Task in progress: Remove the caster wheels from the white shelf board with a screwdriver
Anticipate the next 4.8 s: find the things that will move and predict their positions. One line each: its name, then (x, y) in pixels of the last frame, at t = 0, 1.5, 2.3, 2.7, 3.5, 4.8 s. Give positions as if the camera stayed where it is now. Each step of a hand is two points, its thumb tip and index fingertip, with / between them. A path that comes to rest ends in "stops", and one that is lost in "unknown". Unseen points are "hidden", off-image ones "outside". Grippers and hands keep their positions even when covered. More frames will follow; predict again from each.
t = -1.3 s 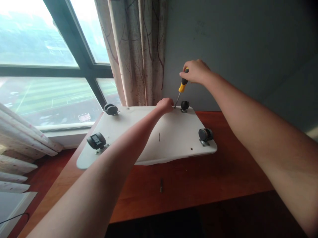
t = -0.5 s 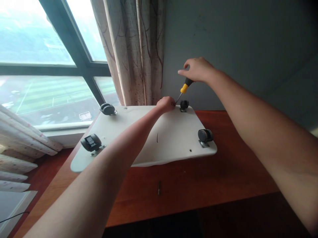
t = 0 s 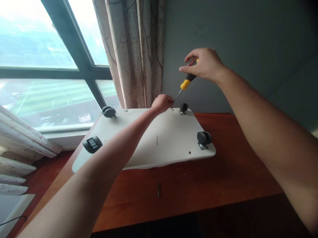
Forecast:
yellow and black screwdriver: (186, 82) (172, 207) (15, 164) (41, 161) (43, 166) (45, 170)
dark metal screw: (172, 106) hidden (150, 190) stops
left hand: (172, 105)/(173, 105) (161, 214)/(162, 198) (45, 162)/(38, 148) (67, 163)/(63, 148) (73, 168)/(65, 151) (74, 170)/(65, 156)
right hand: (180, 69)/(184, 64) (176, 199)/(164, 183) (210, 163)/(206, 157) (195, 169)/(193, 162) (193, 171)/(191, 163) (194, 171)/(191, 164)

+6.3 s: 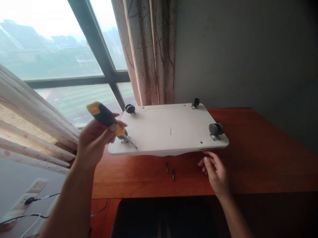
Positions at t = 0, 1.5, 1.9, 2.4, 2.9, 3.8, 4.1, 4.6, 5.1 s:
yellow and black screwdriver: (112, 123) (122, 118) (122, 118) (123, 119) (121, 120) (116, 122) (118, 119) stops
left hand: (118, 127)/(119, 117) (111, 100)/(120, 95) (123, 104)/(119, 99) (112, 99)/(121, 99) (111, 100)/(117, 101) (122, 103)/(114, 102) (93, 97)/(113, 98) (95, 97)/(116, 96) (102, 102)/(116, 99)
right hand: (205, 159)/(203, 153) (231, 147)/(227, 146) (227, 143)/(225, 137) stops

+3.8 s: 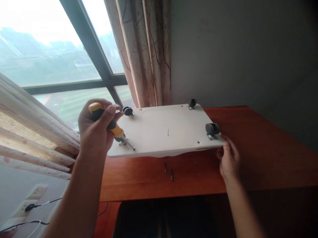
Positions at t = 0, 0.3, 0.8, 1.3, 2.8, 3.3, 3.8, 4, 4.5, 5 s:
yellow and black screwdriver: (112, 126) (114, 123) (116, 122) (115, 122) hidden (116, 122) (120, 120) (113, 124) (115, 123) (116, 122)
left hand: (117, 107)/(109, 106) (88, 103)/(109, 103) (91, 103)/(112, 101) (97, 107)/(112, 103) unknown

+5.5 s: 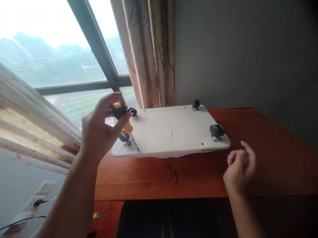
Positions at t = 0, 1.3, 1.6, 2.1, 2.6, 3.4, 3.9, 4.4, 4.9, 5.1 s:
yellow and black screwdriver: (124, 121) (92, 117) (95, 119) (106, 123) (122, 127) (115, 124) (125, 93) (138, 92) stops
dark metal screw: (138, 149) hidden hidden (170, 165) (188, 172) (178, 176) stops
left hand: (130, 117)/(121, 94) (99, 112)/(71, 84) (102, 112)/(80, 86) (112, 116)/(94, 93) (126, 124)/(116, 104) (118, 119)/(103, 99) (125, 84)/(114, 70) (140, 87)/(136, 77) (138, 87)/(134, 77) (137, 88)/(133, 78)
right hand: (238, 151)/(238, 141) (137, 148)/(137, 152) (139, 146)/(133, 152) (175, 162)/(172, 165) (190, 173)/(187, 173) (200, 168)/(198, 163) (231, 144)/(225, 145) (228, 143)/(227, 137) stops

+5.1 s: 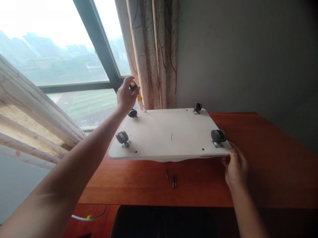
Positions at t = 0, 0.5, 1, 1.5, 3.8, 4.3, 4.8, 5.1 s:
left hand: (138, 90)/(135, 79) (134, 91)/(130, 80) (139, 91)/(137, 77) (143, 91)/(143, 78) (144, 86)/(143, 77) (144, 87)/(144, 74) unknown

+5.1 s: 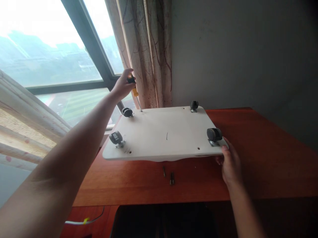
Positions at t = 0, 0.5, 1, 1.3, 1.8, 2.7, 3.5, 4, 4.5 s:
left hand: (136, 86)/(135, 72) (135, 87)/(134, 72) (136, 88)/(132, 72) (135, 86)/(135, 71) (136, 80)/(134, 72) (137, 86)/(133, 74) (136, 85)/(132, 73) stops

